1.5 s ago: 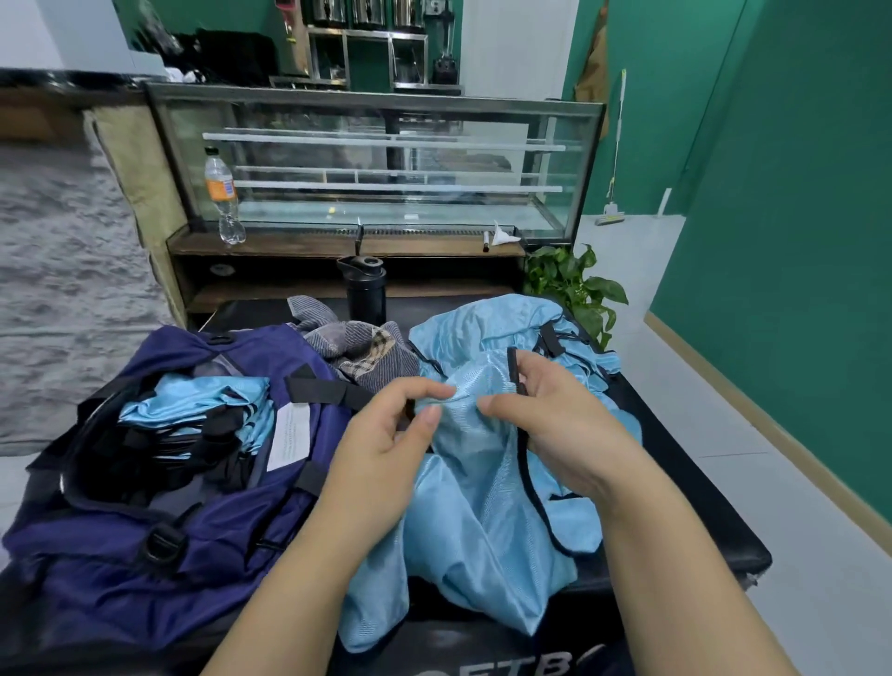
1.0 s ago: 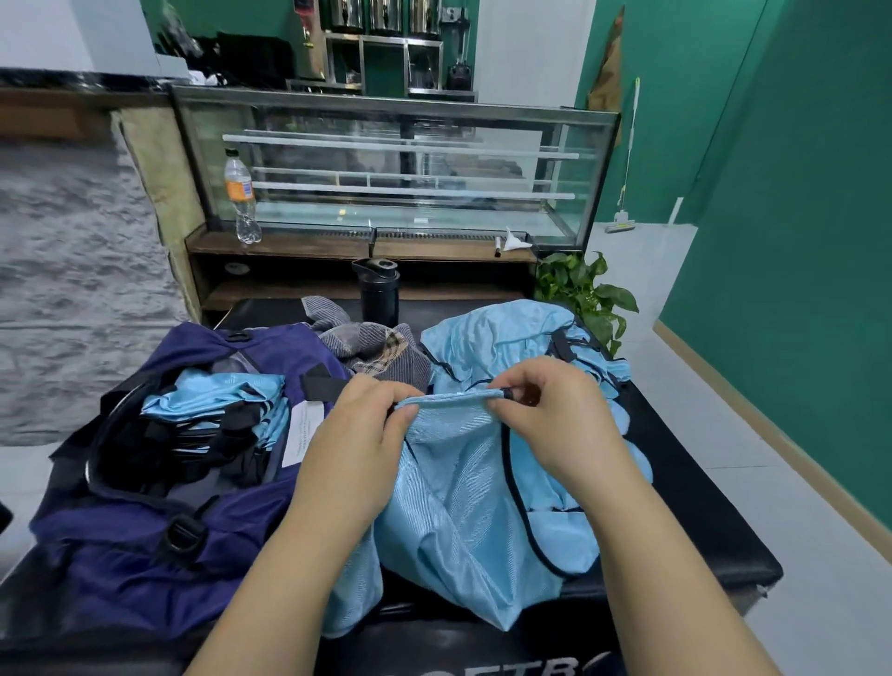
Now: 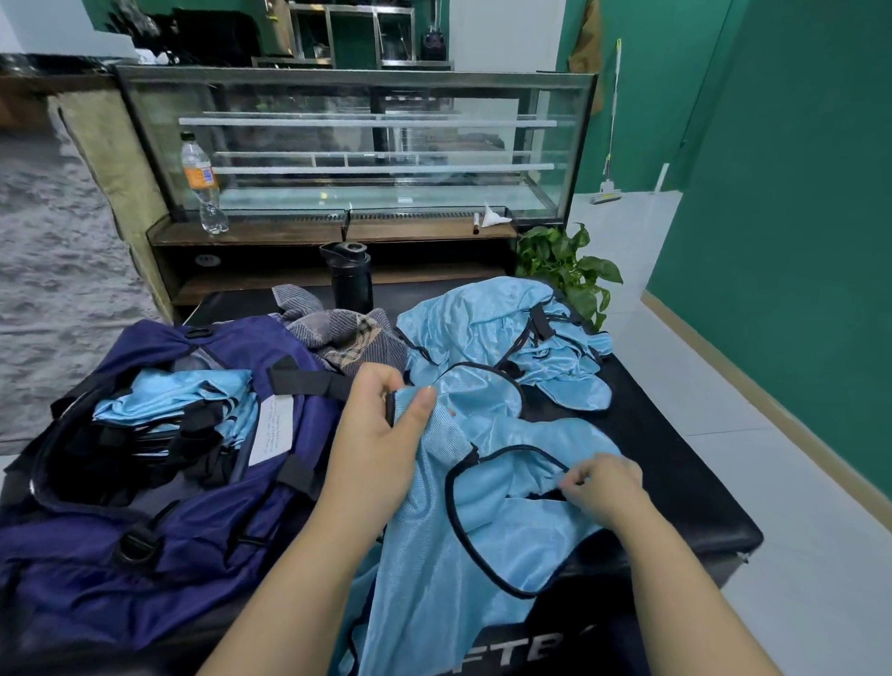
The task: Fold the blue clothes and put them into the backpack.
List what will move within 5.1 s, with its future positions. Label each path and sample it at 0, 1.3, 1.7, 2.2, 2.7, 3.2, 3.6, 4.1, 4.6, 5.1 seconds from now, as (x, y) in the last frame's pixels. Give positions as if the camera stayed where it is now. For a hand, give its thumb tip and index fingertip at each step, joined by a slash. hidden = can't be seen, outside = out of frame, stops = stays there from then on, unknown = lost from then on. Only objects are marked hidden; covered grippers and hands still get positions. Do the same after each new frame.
light blue vest with black trim: (460, 523) (444, 527) (434, 513) (432, 516) (436, 512) (438, 532) (435, 527) (431, 542) (425, 553) (428, 555)
left hand: (427, 384)/(407, 400) (455, 421)/(448, 440) (429, 404)/(438, 384) (413, 388)/(407, 434) (421, 420)/(416, 359) (416, 410)/(428, 392) (383, 408)/(386, 388) (442, 436)/(448, 409) (447, 425)/(445, 420) (444, 425)/(444, 420)
right hand: (564, 478)/(565, 497) (452, 401)/(433, 358) (450, 406)/(434, 377) (465, 385)/(449, 361) (494, 408)/(470, 336) (483, 407)/(471, 371) (515, 368)/(539, 396) (487, 366)/(514, 395) (447, 400)/(428, 422) (447, 405)/(437, 420)

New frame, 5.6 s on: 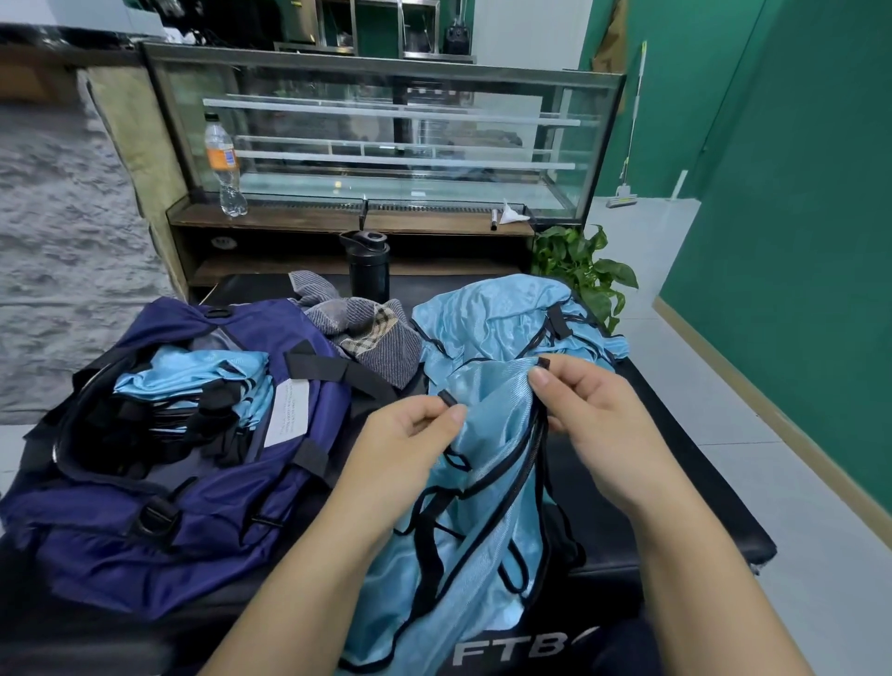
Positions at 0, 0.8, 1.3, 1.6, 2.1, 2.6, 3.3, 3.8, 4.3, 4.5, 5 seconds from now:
light blue vest with black trim: (457, 530) (455, 525) (454, 530) (458, 531) (466, 516) (525, 321) (599, 159) (514, 221) (399, 249) (445, 225) (549, 357)
left hand: (471, 403)/(466, 432) (454, 399)/(438, 399) (475, 436)/(464, 417) (466, 403)/(458, 420) (479, 342)/(453, 351) outside unknown
right hand: (524, 370)/(507, 390) (527, 377)/(514, 375) (527, 372)/(516, 375) (534, 369)/(523, 371) (545, 341)/(512, 318) outside unknown

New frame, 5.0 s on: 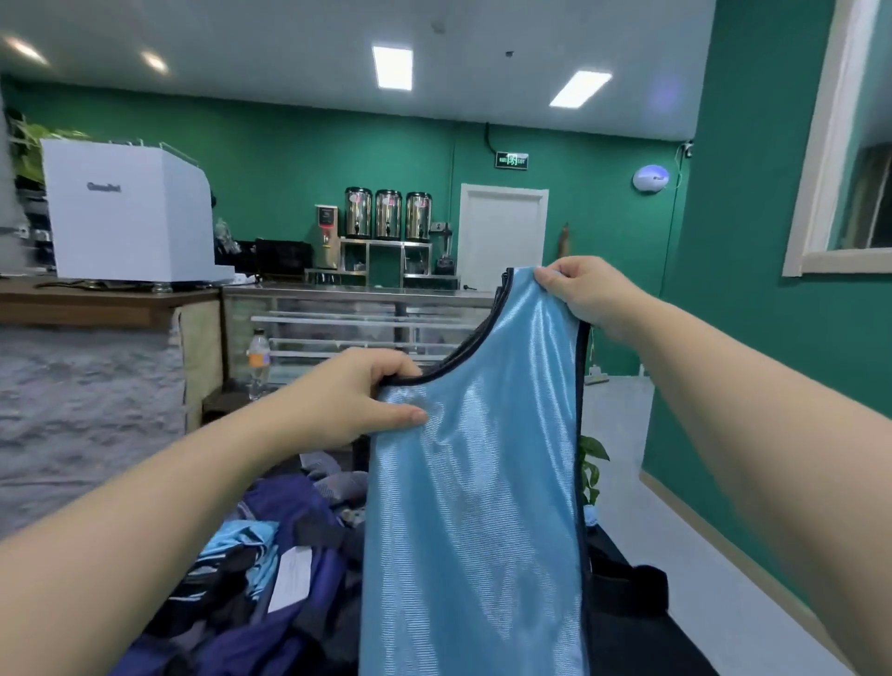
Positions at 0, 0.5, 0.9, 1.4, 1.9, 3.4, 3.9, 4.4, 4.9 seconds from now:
light blue vest with black trim: (481, 502) (468, 564) (463, 559) (456, 592) (454, 620) (470, 641) (472, 641) (484, 672) outside
left hand: (430, 418)/(429, 403) (415, 509)/(409, 505) (412, 514)/(430, 506) (404, 563)/(416, 540) (400, 573)/(411, 550) (415, 549)/(412, 554) (417, 529)/(419, 536) (414, 625)/(439, 611) outside/(500, 639)
right hand: (532, 265)/(536, 294) (521, 403)/(524, 418) (501, 424)/(500, 436) (488, 465)/(489, 476) (465, 554)/(455, 540) (511, 579)/(519, 572) (508, 566)/(514, 561) (539, 617)/(526, 599) (543, 658)/(550, 648)

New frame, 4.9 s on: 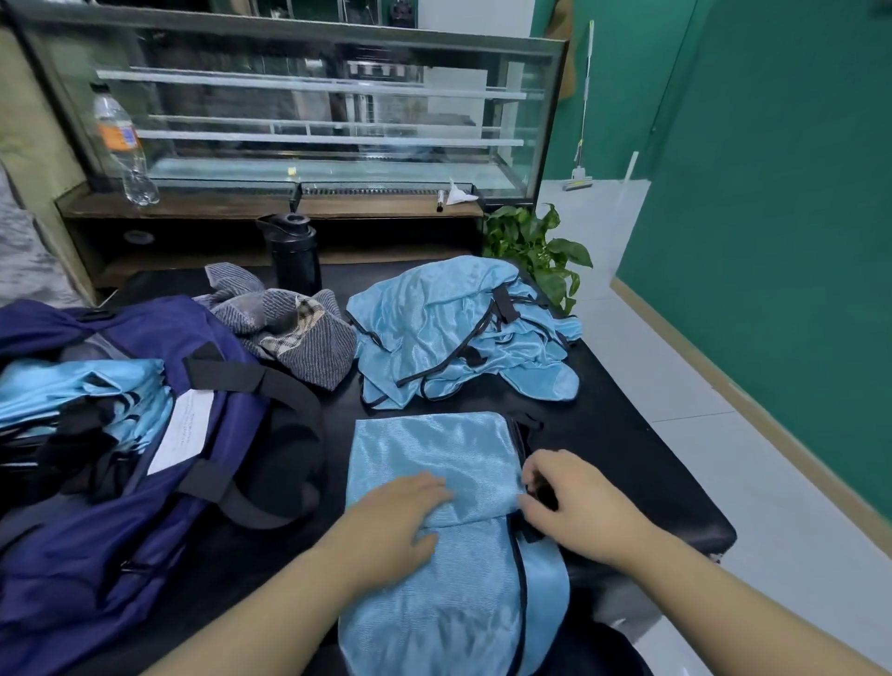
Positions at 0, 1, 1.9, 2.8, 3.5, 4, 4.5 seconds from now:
light blue vest with black trim: (453, 537) (463, 554) (462, 552) (454, 543) (452, 471) (467, 508) (455, 508)
left hand: (443, 519)/(462, 476) (470, 511)/(463, 525) (470, 506)/(504, 488) (388, 443)/(378, 442) (366, 393)/(385, 385) (432, 582)/(416, 556) (380, 577)/(416, 563)
right hand: (514, 498)/(523, 487) (558, 511)/(566, 511) (574, 426)/(554, 405) (500, 446)/(503, 436) (542, 398)/(525, 384) (571, 525)/(554, 499) (555, 556)/(526, 524)

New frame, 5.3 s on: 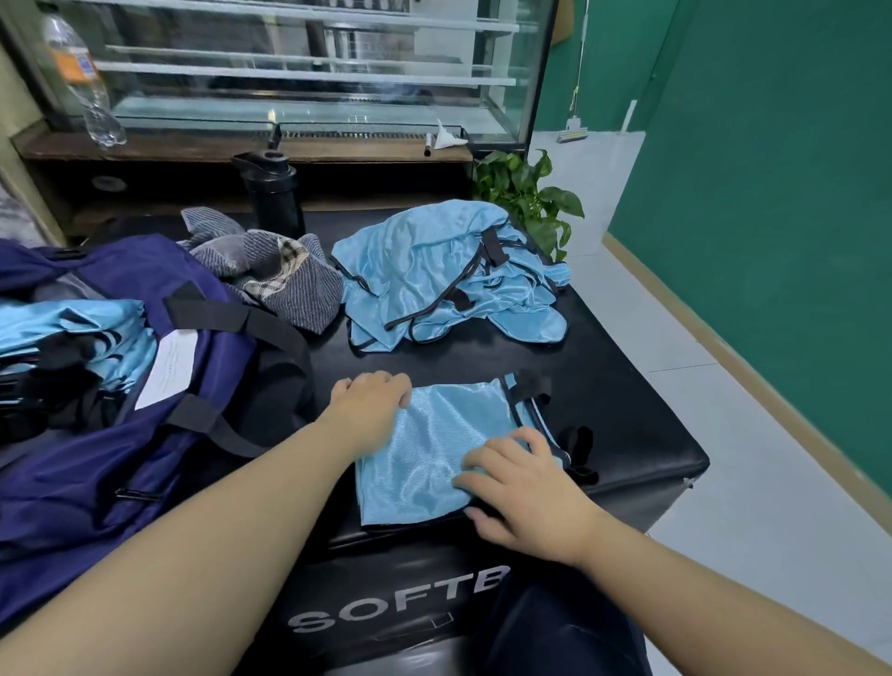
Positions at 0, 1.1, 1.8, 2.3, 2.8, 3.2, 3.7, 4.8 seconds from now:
light blue vest with black trim: (443, 449) (415, 448) (405, 419) (389, 462) (364, 466) (250, 413) (82, 327) (10, 315)
left hand: (379, 407)/(403, 401) (342, 505)/(389, 471) (351, 430)/(368, 426) (338, 452)/(318, 465) (333, 431)/(324, 432) (243, 364)/(200, 332) (35, 371)/(40, 349) outside
right hand: (473, 505)/(463, 484) (486, 503)/(465, 470) (460, 441)/(463, 442) (450, 433)/(464, 449) (345, 438)/(299, 361) (226, 360)/(232, 339) (136, 275)/(152, 280) outside

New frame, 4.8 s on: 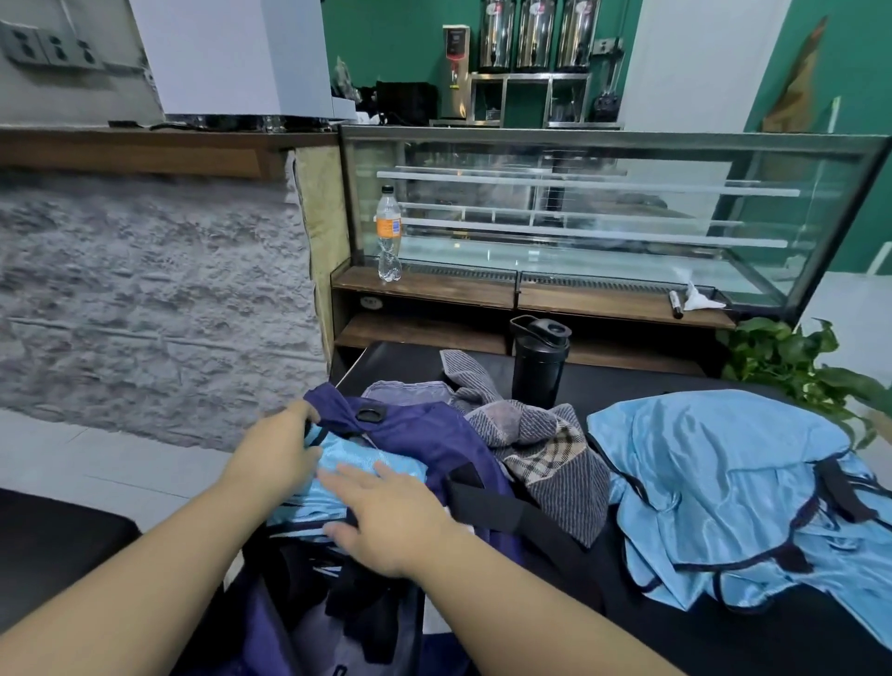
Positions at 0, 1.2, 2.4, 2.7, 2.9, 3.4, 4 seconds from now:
light blue vest with black trim: (718, 481) (718, 481) (816, 546) outside outside outside outside
left hand: (316, 446)/(309, 418) (576, 647)/(597, 596) outside/(652, 593) outside outside outside outside/(614, 603)
right hand: (328, 517)/(323, 463) (655, 564)/(662, 512) (796, 633)/outside outside outside outside/(699, 620) outside

